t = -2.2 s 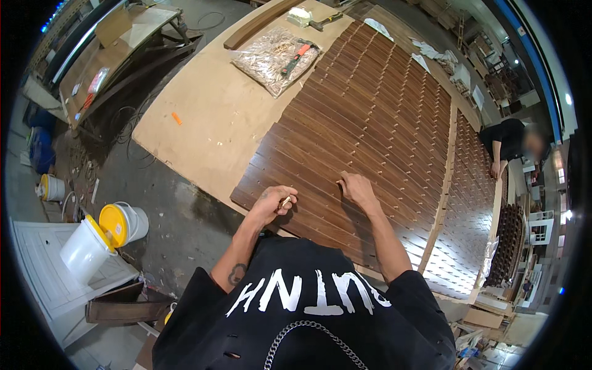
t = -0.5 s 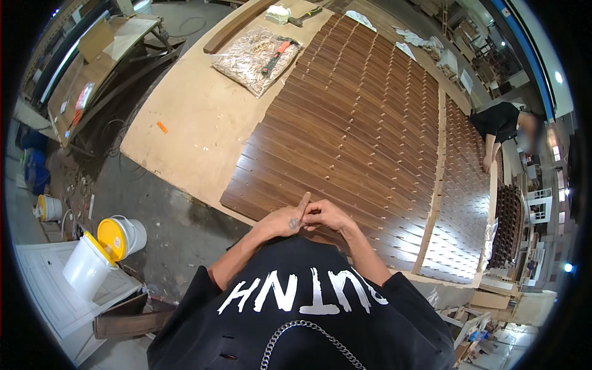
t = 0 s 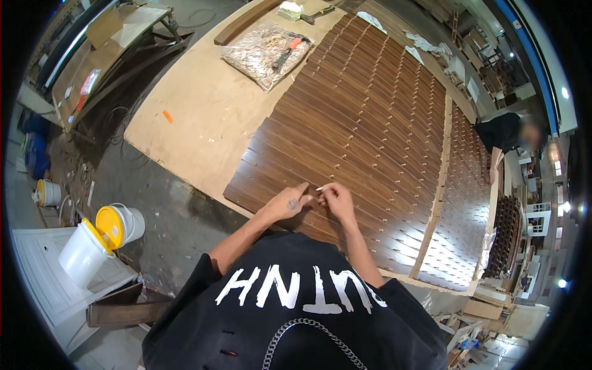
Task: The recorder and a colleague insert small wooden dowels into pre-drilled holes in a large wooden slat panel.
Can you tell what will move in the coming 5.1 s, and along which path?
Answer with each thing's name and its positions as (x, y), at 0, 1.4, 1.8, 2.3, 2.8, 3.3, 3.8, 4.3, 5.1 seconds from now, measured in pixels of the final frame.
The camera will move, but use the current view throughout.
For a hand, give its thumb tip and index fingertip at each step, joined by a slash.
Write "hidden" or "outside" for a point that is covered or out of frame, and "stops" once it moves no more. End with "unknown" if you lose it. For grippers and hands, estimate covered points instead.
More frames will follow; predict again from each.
handful of wooden dowels: (302, 201) (288, 201) (286, 210) (302, 227) (324, 232) (311, 226) (311, 223) (322, 227) (317, 221)
small wooden dowel: hidden hidden hidden hidden (338, 228) (370, 174) (368, 171) (374, 176) (374, 176)
small wooden dowel: hidden hidden hidden hidden hidden hidden hidden (332, 219) (360, 181)
left hand: (307, 197)/(305, 186) (299, 194)/(300, 204) (298, 201)/(299, 211) (310, 228)/(308, 203) (328, 233)/(327, 214) (319, 216)/(320, 223) (319, 214)/(319, 221) (328, 215)/(328, 227) (324, 210)/(326, 216)
right hand: (321, 190)/(321, 193) (325, 191)/(327, 191) (322, 191)/(324, 192) (311, 221)/(308, 225) (336, 221)/(334, 222) (368, 167)/(369, 167) (364, 170)/(370, 167) (336, 212)/(332, 213) (357, 181)/(363, 179)

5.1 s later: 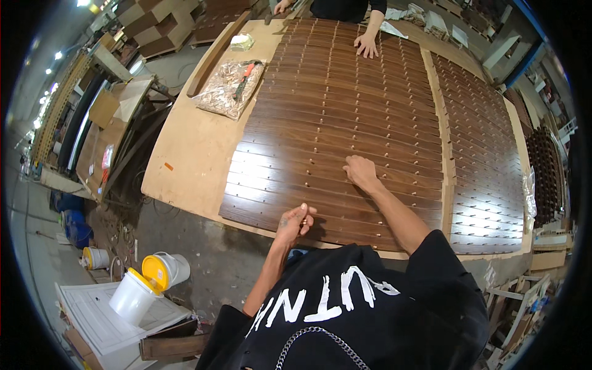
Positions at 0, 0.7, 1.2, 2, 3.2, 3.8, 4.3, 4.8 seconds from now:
handful of wooden dowels: (303, 217) (306, 218) (310, 223) (311, 224) (316, 216) (316, 226) (306, 227) (312, 216)
left hand: (306, 205)/(314, 211) (306, 204)/(317, 210) (311, 212)/(319, 213) (311, 209)/(318, 219) (320, 209)/(323, 220) (319, 215)/(323, 223) (310, 217)/(314, 224) (315, 204)/(320, 209)
right hand: (343, 168)/(350, 165) (342, 184)/(342, 185) (344, 180)/(347, 175) (349, 184)/(351, 186) (340, 193)/(345, 191) (348, 202)/(350, 201) (341, 210)/(342, 210) (339, 207)/(340, 201)

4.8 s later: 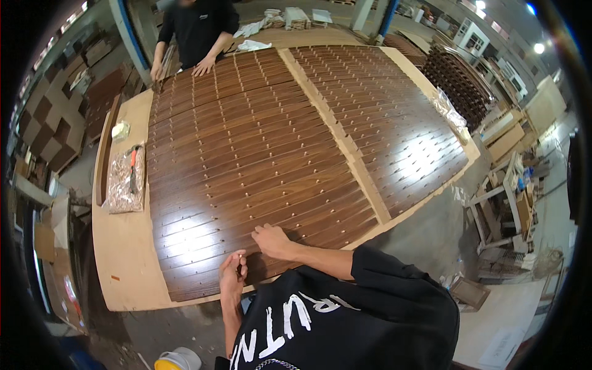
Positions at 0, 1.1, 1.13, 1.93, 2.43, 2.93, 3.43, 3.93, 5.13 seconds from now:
handful of wooden dowels: (240, 265) (237, 275) (235, 276) (238, 273) (243, 271) (261, 267) hidden hidden hidden
small wooden dowel: hidden hidden hidden hidden (246, 264) (257, 262) (269, 259) (272, 258) (263, 262)
left hand: (237, 254)/(244, 256) (236, 269)/(241, 264) (235, 270)/(239, 264) (237, 265)/(242, 267) (247, 263)/(253, 263) (264, 259)/(259, 261) (272, 265)/(270, 260) (273, 264)/(271, 260) (263, 274)/(257, 268)
right hand: (263, 243)/(260, 237) (267, 247)/(267, 244) (267, 247)/(267, 243) (270, 246)/(272, 244) (272, 248)/(275, 245) (269, 252)/(269, 246) (289, 238)/(292, 237) (285, 244)/(288, 243) (277, 292)/(277, 287)

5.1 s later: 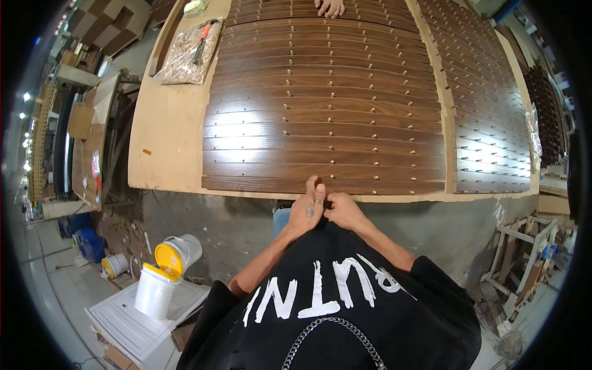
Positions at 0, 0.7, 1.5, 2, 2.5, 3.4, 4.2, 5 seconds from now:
handful of wooden dowels: hidden (309, 195) (294, 202) (297, 204) (284, 203) (261, 201) (261, 185) hidden
small wooden dowel: hidden (334, 190) (329, 192) (327, 191) (332, 177) (332, 177) (332, 177) hidden
left hand: (319, 187)/(311, 178) (306, 183)/(320, 190) (290, 187)/(304, 195) (281, 181)/(308, 184) (272, 188)/(298, 186) (261, 197)/(263, 192) (257, 181)/(259, 180) (286, 176)/(282, 176)
right hand: (323, 212)/(324, 206) (335, 194)/(334, 193) (334, 197)/(337, 194) (320, 194)/(324, 190) (295, 213)/(297, 206) (294, 191)/(293, 187) (283, 196)/(285, 191) (320, 185)/(322, 183)

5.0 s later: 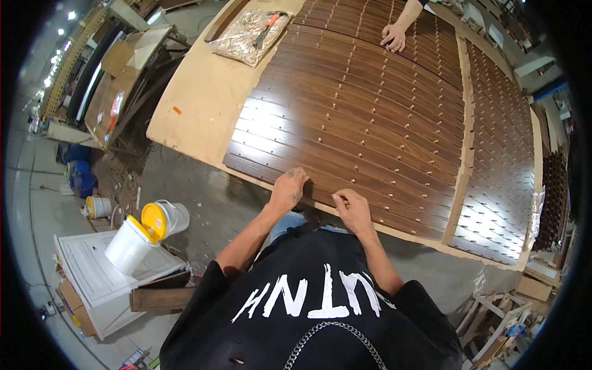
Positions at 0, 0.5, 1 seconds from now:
left hand: (305, 179)/(302, 178) (303, 188)/(307, 178) (302, 194)/(308, 182)
right hand: (336, 197)/(337, 197) (349, 181)/(350, 183) (342, 171)/(343, 173)

